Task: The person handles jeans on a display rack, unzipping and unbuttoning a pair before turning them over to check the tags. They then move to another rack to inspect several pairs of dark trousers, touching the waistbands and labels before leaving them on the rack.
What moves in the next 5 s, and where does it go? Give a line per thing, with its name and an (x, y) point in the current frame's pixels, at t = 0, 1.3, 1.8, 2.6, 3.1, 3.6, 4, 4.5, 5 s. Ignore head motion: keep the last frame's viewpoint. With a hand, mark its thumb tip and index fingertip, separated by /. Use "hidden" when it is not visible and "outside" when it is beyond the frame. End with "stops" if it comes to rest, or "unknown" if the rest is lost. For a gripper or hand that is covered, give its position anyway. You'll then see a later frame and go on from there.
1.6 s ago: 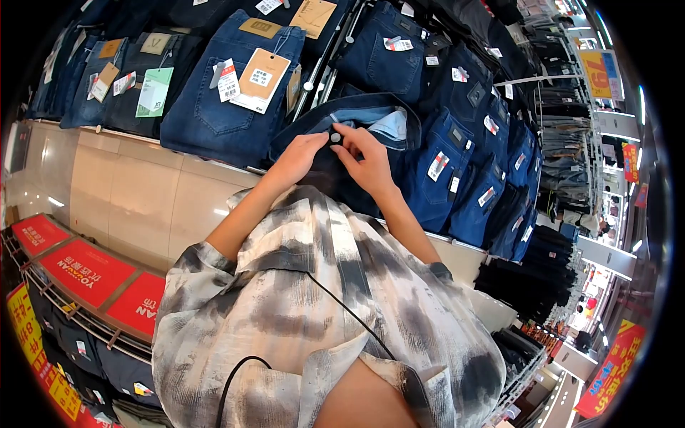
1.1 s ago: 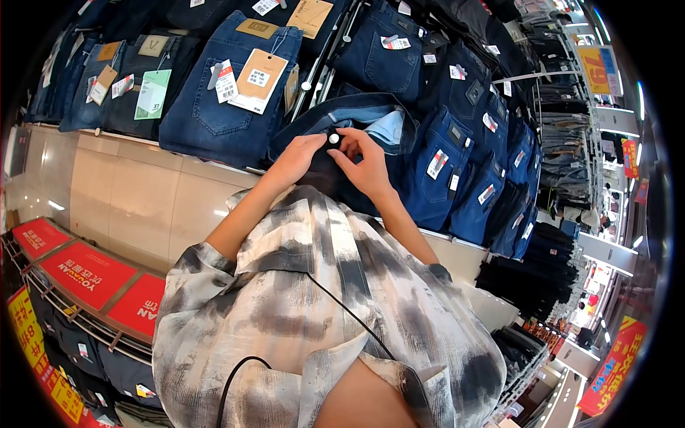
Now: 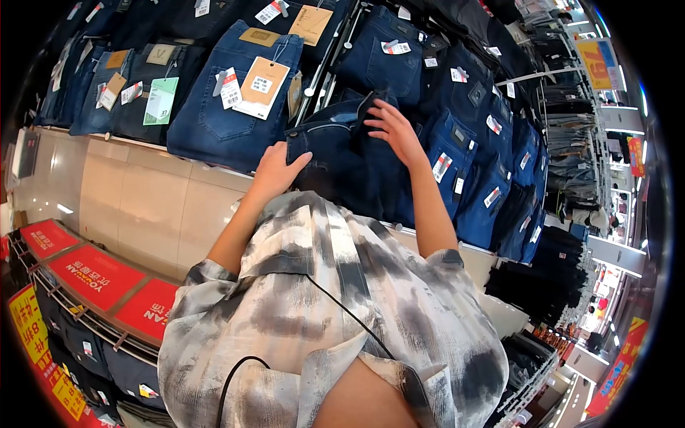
dark navy jeans with gold B patch: (345, 160) (335, 152) (343, 157) (364, 137) (363, 148) (399, 156) (401, 171) (417, 195) (414, 186)
left hand: (308, 156)/(295, 149) (297, 115)/(288, 118) (319, 115)/(311, 103) (324, 109)/(335, 89) (331, 115)/(308, 115) (394, 135)/(399, 150) (415, 178)/(418, 182) (438, 216)/(432, 215) (434, 198)/(433, 203)
right hand: (385, 112)/(374, 103) (363, 103)/(358, 99) (361, 107)/(358, 97) (410, 77)/(421, 70) (422, 114)/(433, 114) (427, 115)/(437, 125) (442, 201)/(446, 195) (460, 210)/(460, 204) (452, 230)/(458, 207)

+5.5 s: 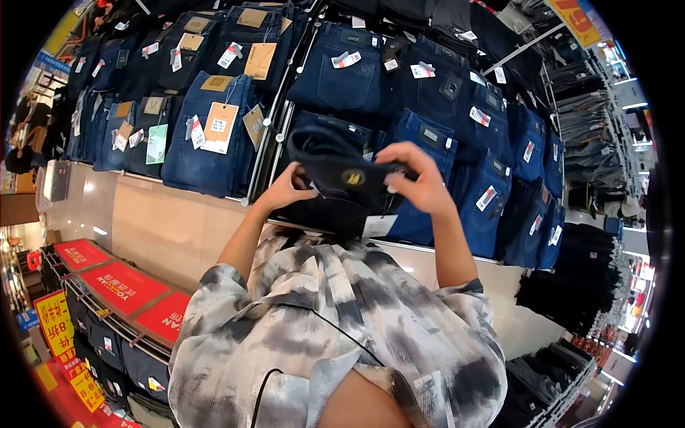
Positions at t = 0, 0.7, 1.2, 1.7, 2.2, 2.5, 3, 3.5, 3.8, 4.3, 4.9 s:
dark navy jeans with gold B patch: (340, 184) (329, 155) (330, 172) (325, 160) (324, 166) stops
blue jeans with dark waist patch: (340, 70) (340, 70) (340, 70) (340, 70) (340, 70) (340, 70) (340, 70) (340, 70) (340, 70) (348, 68) (369, 32)
left hand: (313, 195)/(305, 164) (296, 200)/(296, 188) (281, 226)/(275, 218) (307, 171)/(305, 143) (323, 138)/(329, 121) (320, 139)/(330, 124) (321, 139)/(332, 123) (322, 132)/(327, 117) (331, 51)/(317, 35) (344, 30)/(343, 31) (356, 15)/(362, 10)
right hand: (389, 181)/(380, 158) (365, 100)/(360, 83) (358, 112)/(354, 104) (314, 174)/(319, 152) (319, 175)/(322, 156) stops

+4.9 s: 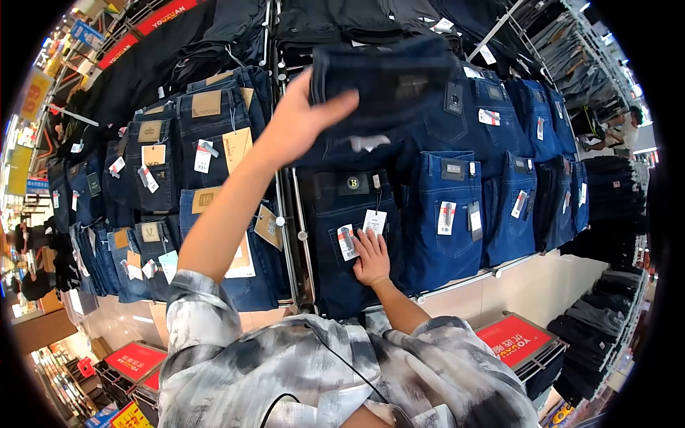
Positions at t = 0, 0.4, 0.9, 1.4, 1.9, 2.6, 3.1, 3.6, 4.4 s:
blue jeans with dark waist patch: (369, 102) (347, 191) (349, 197) (347, 199) (348, 208) (346, 208) (351, 217) (356, 215) (358, 227)
left hand: (355, 98)/(356, 81) (334, 300)/(342, 299) (377, 305)/(375, 285) (390, 288)/(387, 270) (314, 259)/(319, 248) (324, 281)/(319, 279) (321, 285)/(326, 274) (352, 286)/(342, 274) (343, 283)/(337, 271)
right hand: (359, 259)/(354, 237) (355, 268)/(355, 253) (395, 300)/(390, 295) (400, 273)/(399, 271) (392, 269)/(385, 262) (354, 295)/(347, 288) (354, 295)/(354, 282) (359, 264)/(353, 260) (366, 283)/(360, 275)

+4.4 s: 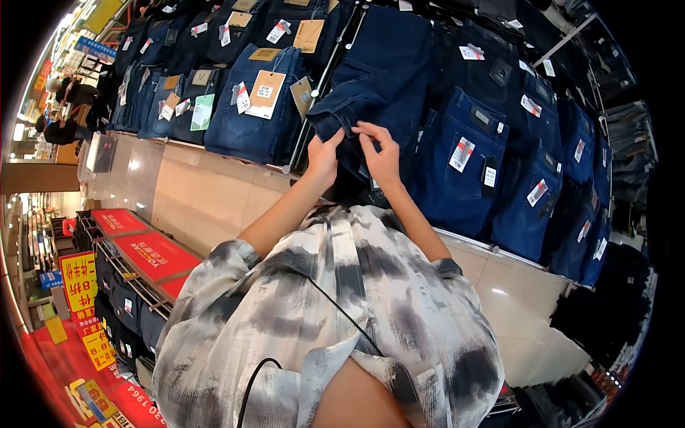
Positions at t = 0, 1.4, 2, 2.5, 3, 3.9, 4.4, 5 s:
blue jeans with dark waist patch: (377, 94) (376, 88) (377, 92) (382, 95) (381, 96) (384, 97) (385, 71) (392, 32)
left hand: (342, 129)/(342, 121) (334, 134)/(334, 124) (326, 128)/(316, 104) (349, 172)/(355, 163) (347, 156)/(335, 149) (345, 165)/(344, 171) (346, 126)/(342, 141) outside
right hand: (363, 136)/(361, 125) (362, 117)/(359, 115) (348, 175)/(342, 153) (406, 170)/(403, 167) (391, 165)/(388, 161) (394, 181)/(388, 180) (414, 148)/(402, 160) outside/(430, 2)

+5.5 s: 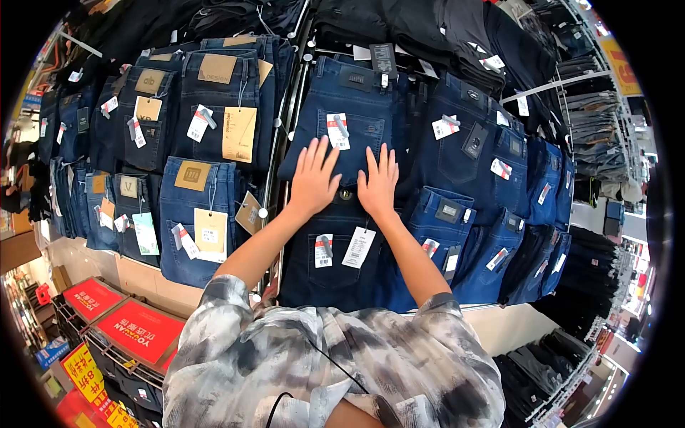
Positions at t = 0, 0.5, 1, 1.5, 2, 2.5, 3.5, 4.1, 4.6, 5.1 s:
dark indigo jeans with black hang tag: (452, 134) (452, 134) (452, 134) (452, 134) (452, 134) (452, 134) (452, 134) (444, 135) (456, 163) (441, 210)
left hand: (338, 176)/(336, 147) (343, 166)/(347, 144) (342, 174)/(342, 151) (339, 177)/(337, 153) (322, 270)/(321, 250) (347, 305)/(344, 293) (458, 242)/(464, 225) (449, 237)/(453, 221) (445, 246)/(448, 231) (400, 309)/(397, 295)
right hand: (363, 172)/(370, 149) (351, 158)/(358, 137) (348, 173)/(359, 152) (334, 247)/(340, 226) (334, 250)/(341, 228) (403, 342)/(401, 332) (483, 297)/(480, 293) (489, 106)/(491, 108) (495, 169)/(495, 159) (440, 308)/(436, 305)

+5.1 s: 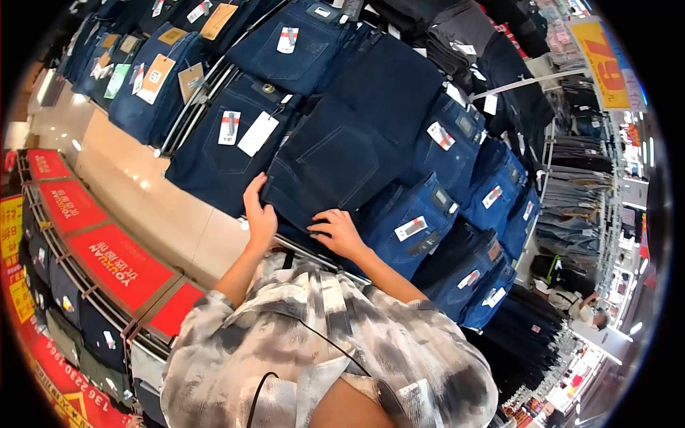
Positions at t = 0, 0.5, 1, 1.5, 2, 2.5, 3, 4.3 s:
dark indigo jeans with black hang tag: (353, 134) (357, 142) (345, 145) (334, 143) (333, 145) (333, 151) (335, 149) (337, 146)
left hand: (265, 204)/(265, 179) (324, 248)/(334, 232) (295, 120)/(302, 121) (268, 166)/(260, 153) (269, 176)/(276, 177) (278, 184)/(283, 179) (278, 181)/(282, 172) (276, 175)/(285, 169)
right hand: (316, 236)/(312, 230) (331, 253)/(327, 246) (316, 234)/(320, 218) (298, 211)/(298, 199) (279, 185)/(289, 173) (282, 191)/(288, 182) (279, 188)/(290, 184) (278, 184)/(286, 185)

